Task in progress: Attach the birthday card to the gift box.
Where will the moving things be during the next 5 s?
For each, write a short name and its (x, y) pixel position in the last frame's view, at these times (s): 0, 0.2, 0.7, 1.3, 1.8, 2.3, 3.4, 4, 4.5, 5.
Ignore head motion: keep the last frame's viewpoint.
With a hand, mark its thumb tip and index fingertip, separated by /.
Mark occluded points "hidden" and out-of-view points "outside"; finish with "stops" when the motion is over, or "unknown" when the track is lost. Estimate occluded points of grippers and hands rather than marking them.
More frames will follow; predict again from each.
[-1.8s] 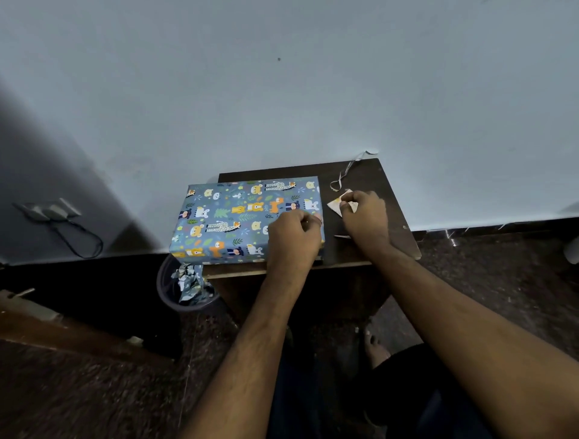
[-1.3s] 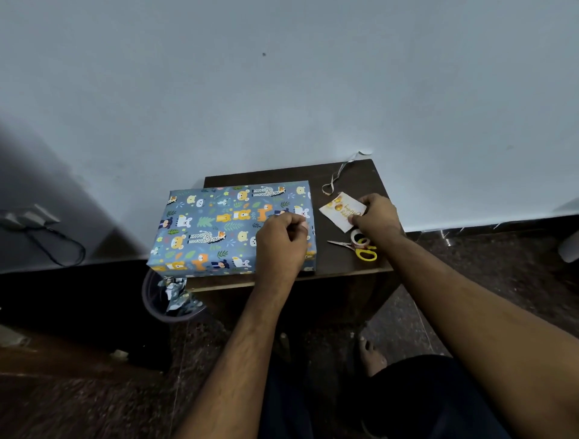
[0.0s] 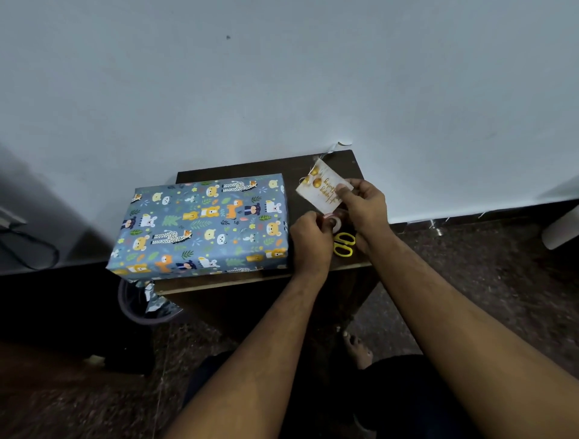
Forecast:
white and gold birthday card: (324, 187) (328, 184) (313, 179) (192, 217) (182, 247) (194, 207) (210, 214) (225, 215) (224, 210) (226, 211)
left hand: (327, 217)/(322, 218) (324, 223)/(322, 222) (312, 199)/(305, 202) (160, 218)/(167, 201) (153, 217)/(160, 202) (203, 247)/(162, 197) (177, 235)/(150, 225) (218, 237)/(210, 219) (223, 235)/(201, 215) (263, 231)/(239, 211)
right hand: (340, 188)/(340, 186) (344, 182)/(343, 182) (335, 176)/(333, 172) (197, 209)/(214, 167) (193, 230)/(195, 240) (219, 202)/(222, 207) (226, 262)/(221, 211) (227, 232)/(236, 211) (235, 227)/(242, 201) (289, 216)/(293, 203)

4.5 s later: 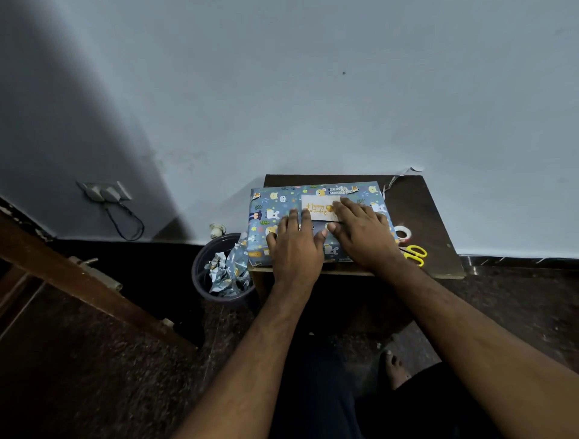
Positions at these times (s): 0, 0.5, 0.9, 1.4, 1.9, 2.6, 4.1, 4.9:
small tape roll: (402, 234) (402, 234) (403, 234) (409, 221) (394, 225) (396, 226) (413, 236) (366, 217)
yellow-handled scissors: (411, 254) (411, 254) (411, 254) (411, 254) (411, 254) (411, 254) (410, 257) (398, 231)
left hand: (322, 228)/(302, 209) (355, 229)/(335, 210) (394, 235)/(379, 220) (395, 220)/(384, 208) (391, 214)/(396, 210) (392, 223)/(407, 216) (412, 238)/(416, 222) (366, 216)/(372, 205)
right hand: (331, 223)/(336, 203) (381, 220)/(381, 211) (401, 239)/(413, 218) (401, 224)/(423, 203) (392, 236)/(410, 209) (406, 220)/(403, 222) (412, 253)/(416, 239) (403, 236)/(399, 223)

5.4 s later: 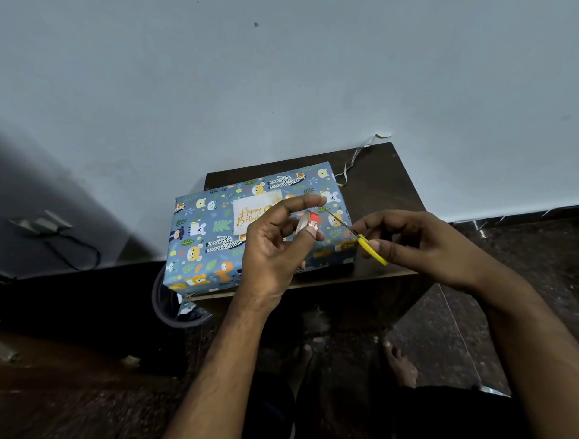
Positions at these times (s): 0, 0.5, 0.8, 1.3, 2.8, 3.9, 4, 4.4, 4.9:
small tape roll: (308, 223) (314, 230) (315, 231) (314, 231) (334, 232) (333, 224) (331, 221) (330, 224) (347, 210)
yellow-handled scissors: (362, 241) (363, 245) (361, 245) (364, 243) hidden hidden hidden (377, 240) (377, 240)
left hand: (311, 224)/(319, 204) (317, 227)/(325, 211) (316, 230)/(324, 213) (317, 230)/(326, 212) (337, 236)/(338, 200) (329, 219)/(334, 189) (327, 217)/(331, 188) (320, 209)/(332, 188) (332, 207)/(341, 187)
right hand: (370, 246)/(353, 235) (371, 246)/(355, 237) (369, 240)/(353, 234) (374, 246)/(357, 236) (348, 218)/(342, 224) (352, 203)/(350, 213) (350, 205)/(349, 214) (351, 216)/(350, 213) (356, 221)/(349, 212)

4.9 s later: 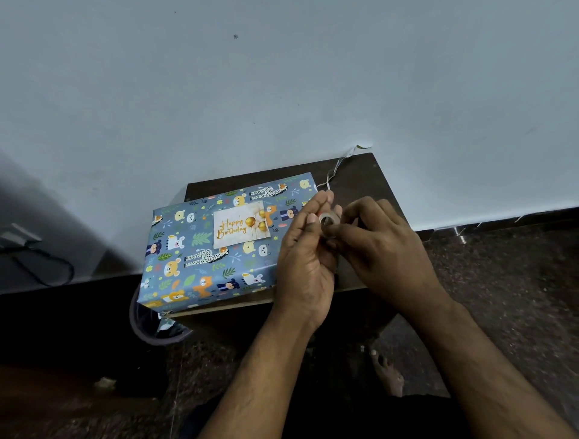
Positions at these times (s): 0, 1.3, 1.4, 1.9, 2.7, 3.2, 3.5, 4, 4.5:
small tape roll: (328, 222) hidden hidden hidden hidden (353, 239) stops
piece of clear tape: hidden (320, 213) (313, 216) (305, 206) (312, 207) (230, 205) (215, 204) (209, 209) (207, 215)
left hand: (313, 219)/(322, 199) (299, 217)/(319, 202) (294, 214)/(315, 200) (287, 210)/(305, 192) (258, 203)/(278, 189) (245, 232)/(221, 223) (242, 229)/(213, 220) (225, 230)/(210, 221) (224, 230)/(194, 211)
right hand: (337, 233)/(330, 224) (326, 213)/(322, 210) (323, 210)/(317, 208) (315, 203)/(307, 198) (320, 196)/(314, 206) (231, 194)/(232, 203) (214, 195)/(216, 197) (210, 206)/(213, 209) (214, 214)/(209, 213)

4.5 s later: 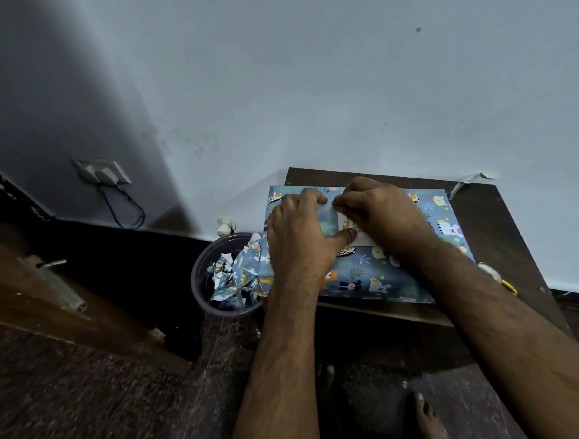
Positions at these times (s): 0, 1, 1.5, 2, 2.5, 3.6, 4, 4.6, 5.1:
small tape roll: (489, 273) (489, 273) (489, 273) (489, 273) hidden (518, 238) (495, 245) (502, 268) (519, 287)
left hand: (354, 227)/(325, 199) (353, 228)/(328, 212) (353, 228)/(318, 214) (346, 225)/(330, 205) (437, 240)/(428, 229) (528, 239)/(504, 217) (493, 245)/(499, 227) (511, 265)/(514, 243) (526, 282)/(547, 267)
right hand: (341, 207)/(335, 204) (347, 208)/(343, 198) (347, 209)/(334, 196) (376, 224)/(373, 197) (471, 293)/(472, 256) (507, 259)/(513, 246) (518, 261)/(530, 254) (532, 256)/(523, 262) (543, 265)/(541, 273)

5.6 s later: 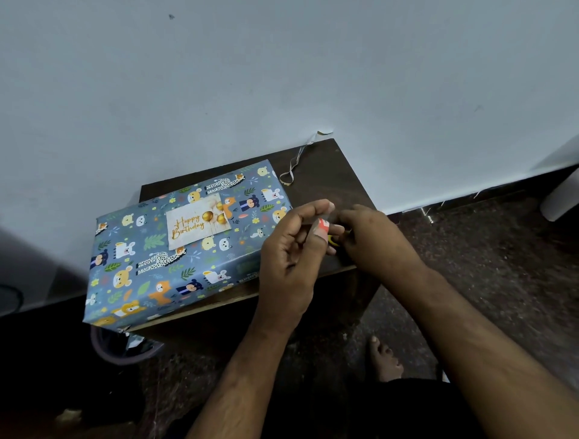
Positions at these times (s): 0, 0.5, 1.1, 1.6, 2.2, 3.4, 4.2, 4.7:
small tape roll: (320, 229) (312, 233) (268, 280) (270, 257) (281, 267) (288, 270) (275, 258) (292, 258)
yellow-handled scissors: (334, 239) (335, 240) (336, 287) (339, 270) (345, 282) (347, 284) (351, 267) (337, 244)
left hand: (316, 223)/(322, 205) (312, 228)/(317, 207) (265, 278)/(267, 253) (267, 258)/(272, 235) (277, 270)/(286, 247) (286, 274)/(299, 253) (273, 261)/(282, 238) (287, 262)/(294, 238)
right hand: (337, 234)/(333, 230) (334, 239)/(340, 232) (339, 292)/(328, 272) (346, 273)/(321, 257) (357, 284)/(330, 268) (351, 289)/(326, 268) (357, 274)/(336, 251) (347, 244)/(340, 242)

